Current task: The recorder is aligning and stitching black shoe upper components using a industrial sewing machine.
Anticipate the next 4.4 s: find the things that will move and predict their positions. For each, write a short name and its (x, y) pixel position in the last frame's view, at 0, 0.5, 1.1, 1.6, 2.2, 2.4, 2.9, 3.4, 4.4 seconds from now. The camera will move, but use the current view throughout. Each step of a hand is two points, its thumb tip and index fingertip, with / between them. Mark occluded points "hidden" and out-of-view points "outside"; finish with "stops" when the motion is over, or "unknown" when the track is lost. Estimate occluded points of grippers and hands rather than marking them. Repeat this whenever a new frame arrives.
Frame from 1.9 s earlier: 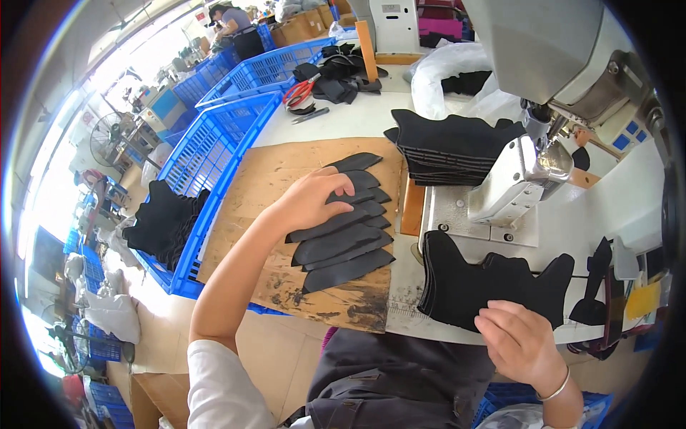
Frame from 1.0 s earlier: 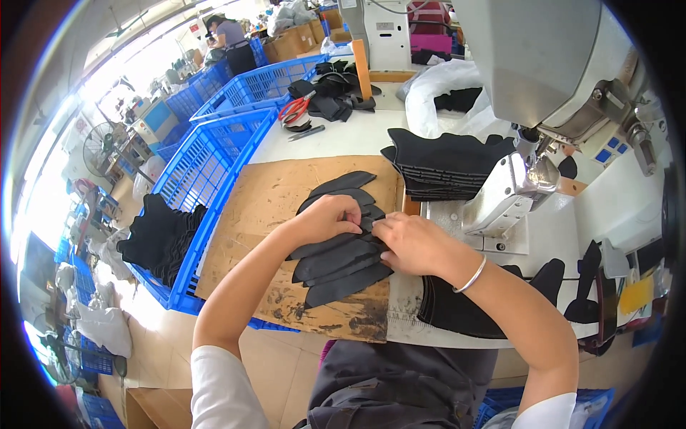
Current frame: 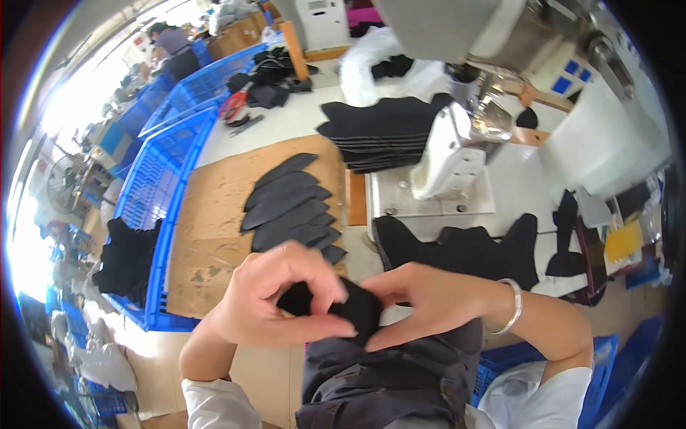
small black leaf-shaped strip: (341, 305) (478, 285) (480, 286) (478, 286) (466, 287) (465, 287) (487, 287) (489, 285) (466, 284)
left hand: (344, 320)/(338, 275) (460, 288)/(433, 275) (465, 296)/(436, 277) (463, 300)/(435, 279) (439, 294)/(417, 284) (436, 296)/(416, 285) (443, 334)/(471, 278) (439, 335)/(481, 295) (434, 319)/(429, 259)
right hand: (371, 343)/(355, 314) (487, 293)/(499, 278) unknown

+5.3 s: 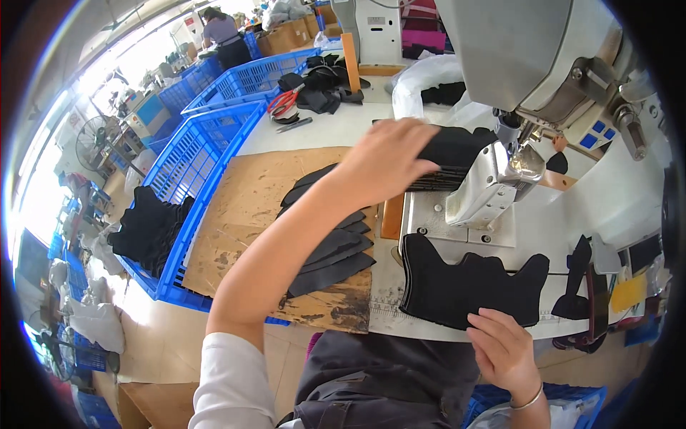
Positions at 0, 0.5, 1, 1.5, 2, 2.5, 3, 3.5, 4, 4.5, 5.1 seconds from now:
small black leaf-shaped strip: (341, 240) (341, 240) (341, 240) (316, 251) (326, 250) (227, 260) (306, 348) (481, 309) (480, 309) (477, 311) (469, 310)
black winged shoe upper panel: (445, 145) (429, 147) stops
left hand: (425, 169)/(421, 142) (345, 242)/(341, 225) (342, 246)/(333, 232) (338, 244)/(332, 229) (336, 246)/(325, 234) (200, 255)/(201, 252) (238, 370)/(279, 332) (468, 304)/(458, 293) (466, 319)/(455, 294) (464, 321)/(456, 295) (449, 312)/(431, 298)
right hand: (480, 343)/(473, 331) (430, 302)/(422, 287) (370, 247)/(369, 246) (355, 241)/(357, 230) (352, 241)/(361, 242) (353, 240)/(356, 240) (332, 352)/(315, 308) (492, 314)/(497, 304) (485, 325)/(499, 304) (485, 327)/(500, 307) (478, 328)/(499, 303)

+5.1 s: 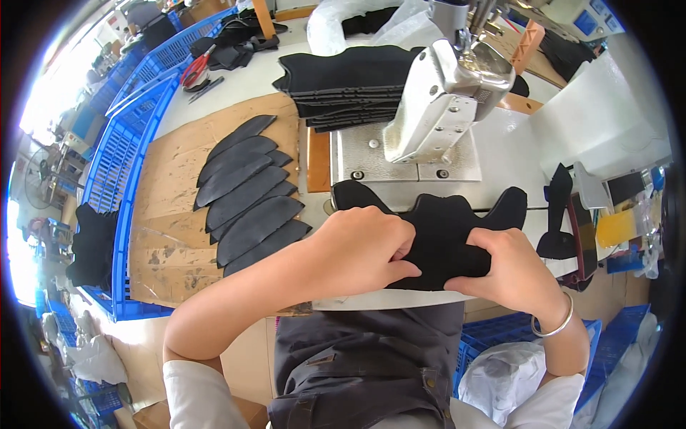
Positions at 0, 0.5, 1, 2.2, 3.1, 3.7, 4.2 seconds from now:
small black leaf-shaped strip: (437, 267) (453, 263) (464, 265) (440, 261) hidden hidden hidden
small black leaf-shaped strip: hidden hidden hidden (273, 222) (273, 222) (287, 211) (271, 237)
black winged shoe upper panel: (439, 232) (439, 232) (439, 232) (439, 232) (376, 68) (347, 65) (347, 65)
left hand: (411, 272)/(386, 258) (413, 290)/(427, 246) (414, 316)/(454, 272) (403, 294)/(405, 233) (370, 102)/(360, 60) (305, 220)/(293, 206) (277, 212)/(267, 206)
right hand: (452, 286)/(474, 253) (451, 286)/(475, 253) (487, 266)/(498, 264) (476, 276)/(476, 235) (472, 287)/(466, 272) (349, 269)/(338, 254) (288, 235)/(293, 216)

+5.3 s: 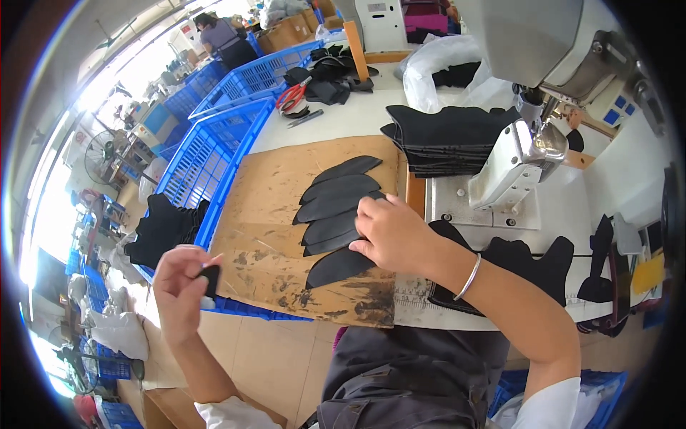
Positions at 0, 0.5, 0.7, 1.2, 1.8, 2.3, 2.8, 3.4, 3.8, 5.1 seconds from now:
small black leaf-shaped strip: (210, 280) (388, 295) (423, 293) (516, 298) (509, 297) (508, 296) (508, 293) (497, 295) (519, 295) (519, 297)
left hand: (200, 282)/(190, 247) (382, 296)/(412, 274) (421, 308)/(460, 292) (480, 296)/(509, 267) (495, 303)/(464, 291) (496, 305)/(469, 287) (490, 301)/(464, 284) (475, 297)/(455, 286) (477, 338)/(504, 285) (469, 339)/(497, 287)
right hand: (365, 244)/(361, 228) (444, 340)/(412, 302) (492, 335)/(482, 273) (528, 315)/(531, 299) (511, 308)/(518, 282) (514, 308)/(522, 281) (508, 311)/(521, 280) (504, 315)/(522, 280) (525, 295)/(538, 293) (524, 315)/(529, 282)

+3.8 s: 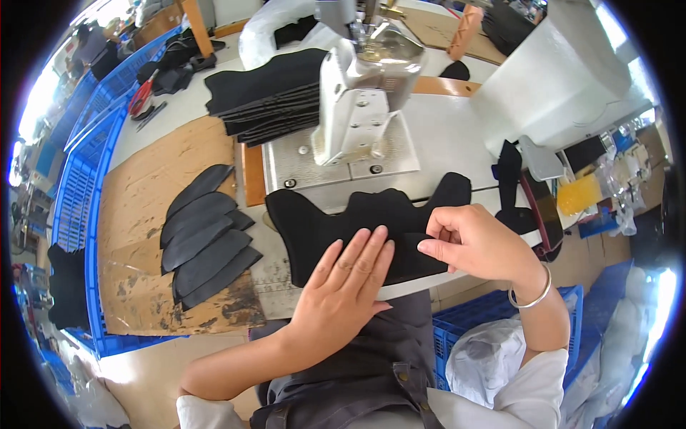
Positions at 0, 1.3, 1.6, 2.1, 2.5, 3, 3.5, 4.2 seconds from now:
black winged shoe upper panel: (379, 222) (379, 222) (379, 222) (187, 170) (160, 129) (275, 66) (204, 244) (273, 278)
left hand: (379, 308)/(388, 246) (368, 313)/(377, 251) (373, 274)/(376, 228) (124, 218)/(119, 175) (124, 169)/(121, 138) (214, 77)/(225, 45) (137, 260)/(130, 198) (197, 289)/(204, 254)
right hand: (420, 252)/(437, 244) (429, 270)/(422, 235) (442, 248)/(431, 222) (456, 257)/(442, 222) (451, 263)/(441, 231) (439, 281)/(427, 252) (434, 276)/(426, 238) (355, 267)/(374, 254)

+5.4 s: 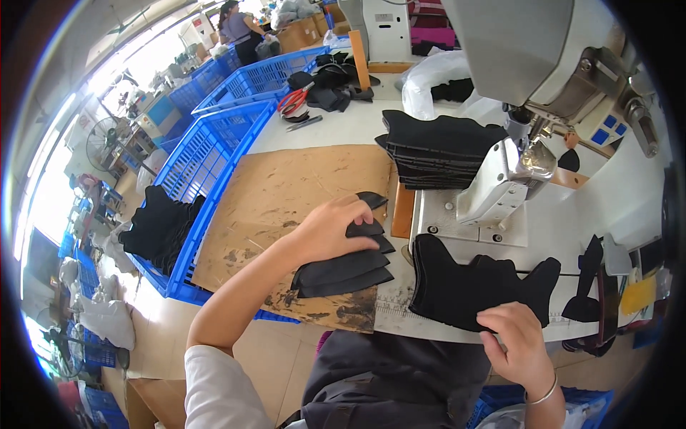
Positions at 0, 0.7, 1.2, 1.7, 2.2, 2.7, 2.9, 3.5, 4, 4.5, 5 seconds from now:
small black leaf-shaped strip: (354, 247) (330, 246) (246, 248) (354, 343) (500, 307) (500, 308) (502, 306) (492, 306) (483, 306) (510, 304) (516, 309)
left hand: (372, 243)/(370, 221) (366, 252)/(367, 234) (207, 237)/(210, 237) (329, 366)/(331, 344) (480, 312)/(462, 299) unknown
right hand: (483, 335)/(484, 321) (390, 268)/(385, 258) (384, 262)/(370, 250) (357, 362)/(341, 322) (505, 319)/(511, 315) (496, 327)/(508, 313) (495, 327)/(507, 313) (489, 329)/(515, 314) (489, 329)/(514, 310) (489, 327)/(515, 311) (518, 318)/(530, 318)

